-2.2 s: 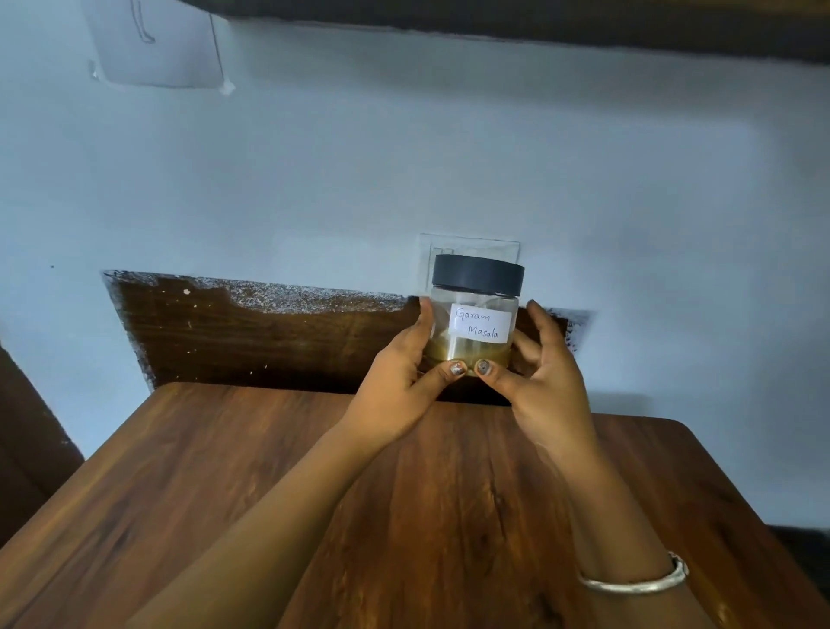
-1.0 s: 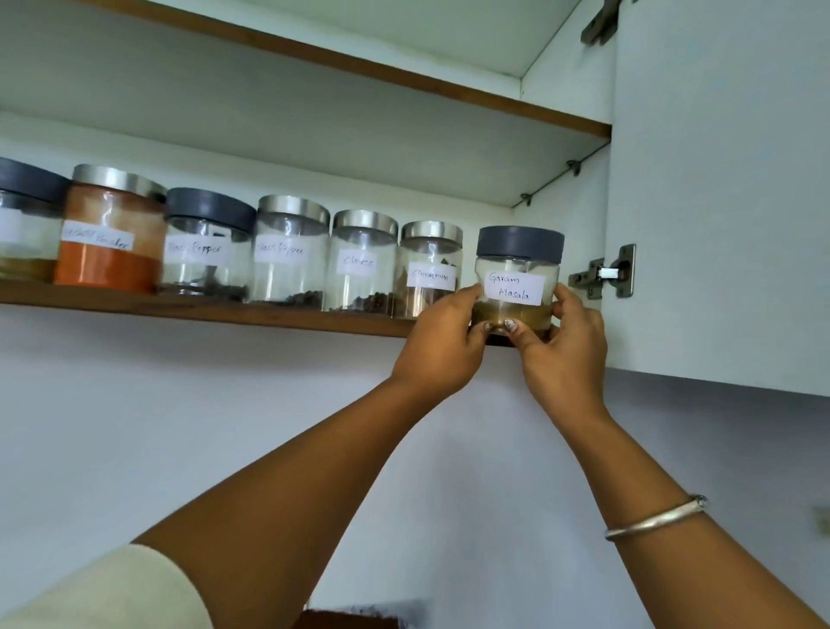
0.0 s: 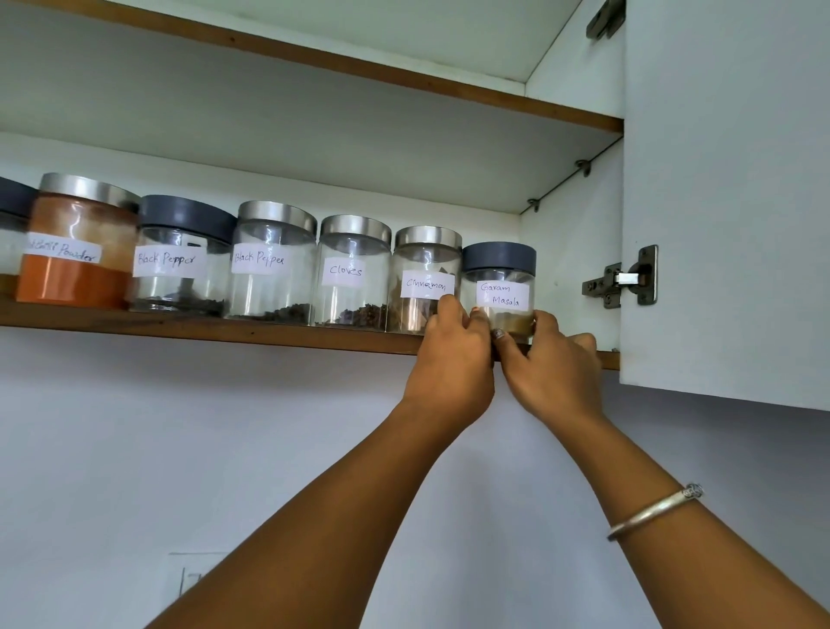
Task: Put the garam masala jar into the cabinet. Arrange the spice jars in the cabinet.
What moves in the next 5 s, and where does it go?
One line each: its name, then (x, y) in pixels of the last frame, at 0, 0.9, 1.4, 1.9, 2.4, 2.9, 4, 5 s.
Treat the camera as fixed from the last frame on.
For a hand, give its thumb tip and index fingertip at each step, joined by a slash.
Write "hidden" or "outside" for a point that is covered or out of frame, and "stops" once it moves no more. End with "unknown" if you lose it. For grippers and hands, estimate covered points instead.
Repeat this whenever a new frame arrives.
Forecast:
garam masala jar with dark lid: (497, 293) (475, 287) hidden hidden hidden hidden hidden hidden
fennel jar with steel lid: hidden outside outside outside outside outside (3, 266) hidden
left hand: (484, 346)/(478, 303) (308, 459)/(333, 342) outside outside outside outside outside unknown
right hand: (501, 327)/(527, 321) (284, 440)/(325, 341) outside outside outside outside outside unknown

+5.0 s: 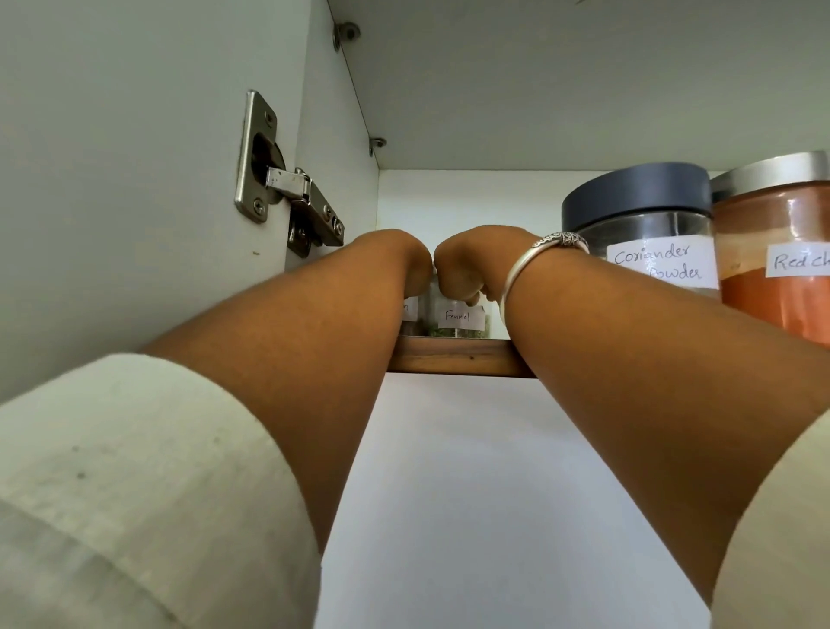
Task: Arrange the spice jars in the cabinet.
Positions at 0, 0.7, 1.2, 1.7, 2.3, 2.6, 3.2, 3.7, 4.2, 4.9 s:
coriander powder jar with dark lid: (645, 244) (645, 244) (663, 262) (598, 288) (551, 306) (541, 305) (540, 309) (542, 311) (543, 310) (590, 299)
red chilli powder jar: (778, 249) (778, 249) (786, 266) (707, 287) (635, 308) (621, 307) (607, 307) (610, 306) (611, 308) (673, 304)

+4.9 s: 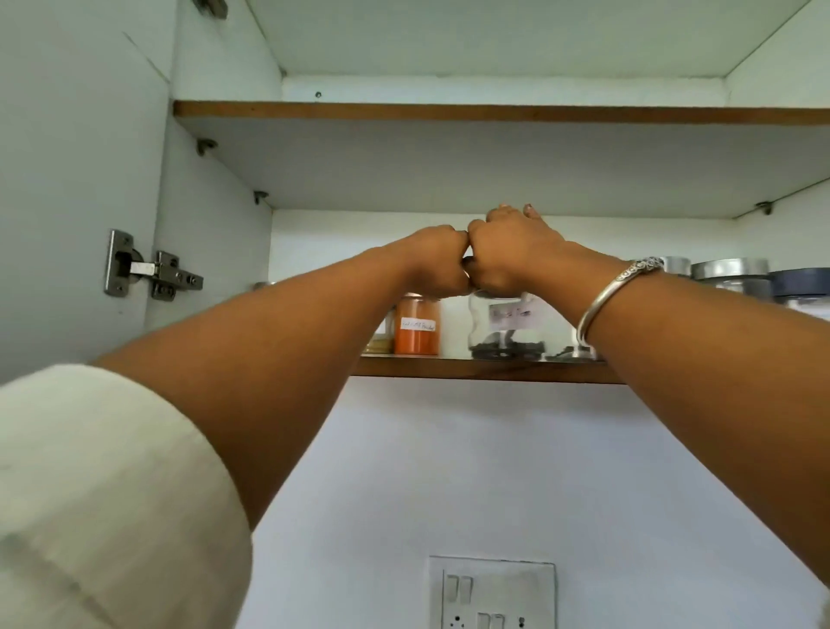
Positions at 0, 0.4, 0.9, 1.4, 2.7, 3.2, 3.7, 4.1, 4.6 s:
black pepper jar with dark lid: (506, 315) (516, 312) (497, 318) (479, 321) (464, 310) stops
black pepper jar with steel lid: (582, 301) (575, 310) (549, 315) (528, 319) (523, 330) stops
cloves jar with steel lid: (668, 266) (668, 266) (668, 266) (668, 266) (668, 266) (668, 266) (691, 316) (640, 318) (593, 322)
cinnamon stick jar with steel lid: (733, 278) (733, 278) (733, 278) (733, 278) (733, 278) (733, 278) (718, 315) (683, 320) (649, 325)
left hand: (471, 281)/(469, 256) (519, 278)/(517, 274) (486, 282)/(496, 284) (470, 296)/(474, 299) (525, 314)/(530, 288) (628, 286)/(625, 250) (689, 290)/(673, 250) (644, 269)/(635, 266) (596, 284)/(595, 282)
right hand: (466, 263)/(475, 234) (587, 275)/(581, 263) (564, 286)/(547, 273) (536, 300)/(537, 301) (532, 324)/(525, 311) (629, 297)/(612, 263) (716, 290)/(715, 254) (695, 281)/(678, 272) (635, 294)/(663, 295)

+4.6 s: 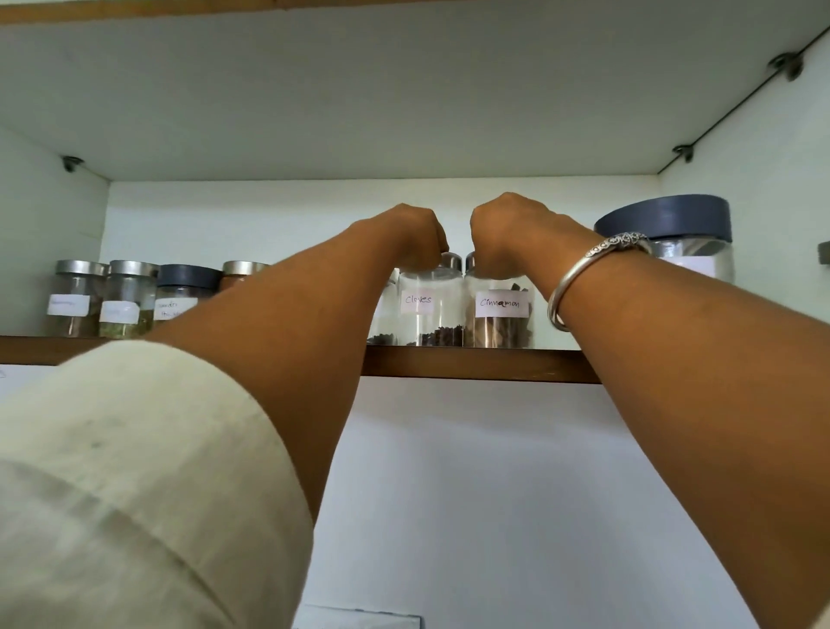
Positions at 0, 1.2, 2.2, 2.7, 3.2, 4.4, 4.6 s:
garam masala jar with dark lid: (672, 249) (672, 249) (642, 293) (576, 303) (559, 311) (548, 304) (548, 304)
cloves jar with steel lid: (431, 301) (424, 308) (418, 290) stops
left hand: (434, 251)/(446, 250) (427, 284)/(437, 264) (480, 300)/(457, 349) (479, 298)/(453, 351) (483, 292)/(459, 343) (477, 302)/(459, 336) (477, 300)/(457, 340)
right hand: (474, 259)/(497, 258) (493, 303)/(474, 265) (594, 260)/(617, 220) (583, 274)/(566, 256) (566, 286)/(563, 281) (494, 330)/(487, 314) (493, 332)/(491, 356)

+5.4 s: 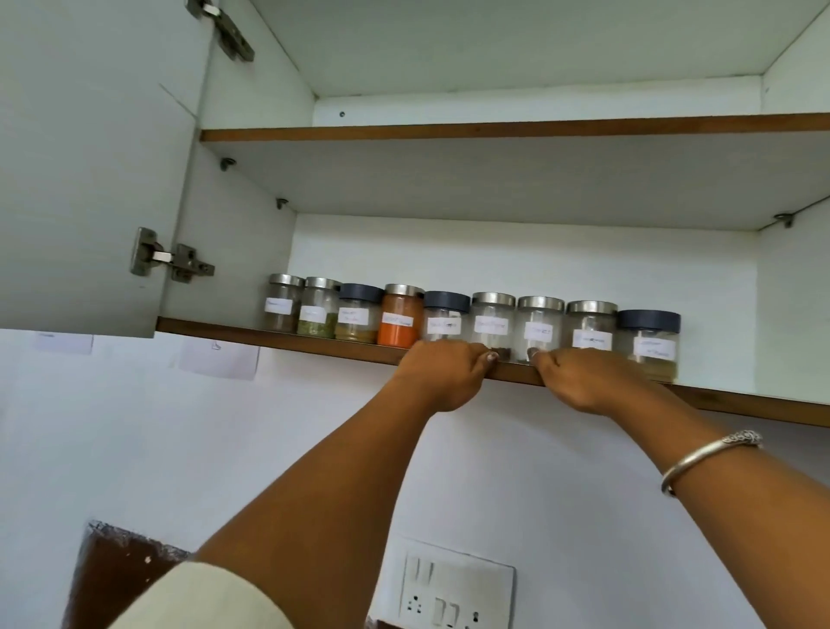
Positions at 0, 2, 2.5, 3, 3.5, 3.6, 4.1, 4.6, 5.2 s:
left hand: (494, 350)/(485, 360) (341, 313)/(368, 285) (339, 313)/(365, 285) (339, 314)/(364, 284) (339, 314)/(361, 284) (338, 313)/(360, 283) (277, 305)/(293, 294) (175, 318)/(195, 298) outside

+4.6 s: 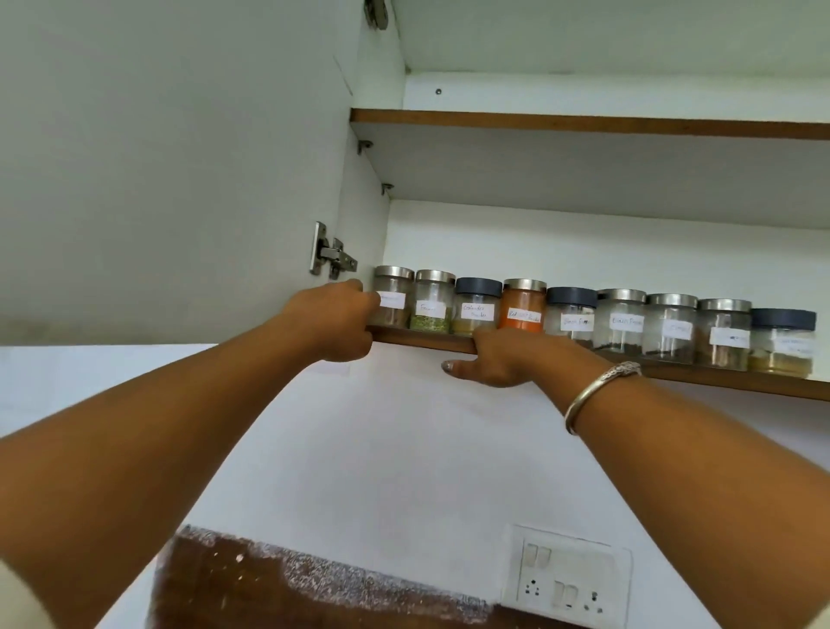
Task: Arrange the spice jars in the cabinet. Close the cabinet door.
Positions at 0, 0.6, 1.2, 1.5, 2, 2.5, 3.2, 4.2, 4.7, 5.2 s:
wood-grain cabinet door with white inside: (169, 169) (169, 169) outside outside outside outside (518, 162) (509, 213) (518, 197) (518, 197)
left hand: (371, 323)/(376, 299) outside/(25, 257) unknown
right hand: (443, 363)/(468, 345) (236, 560)/(284, 360) unknown

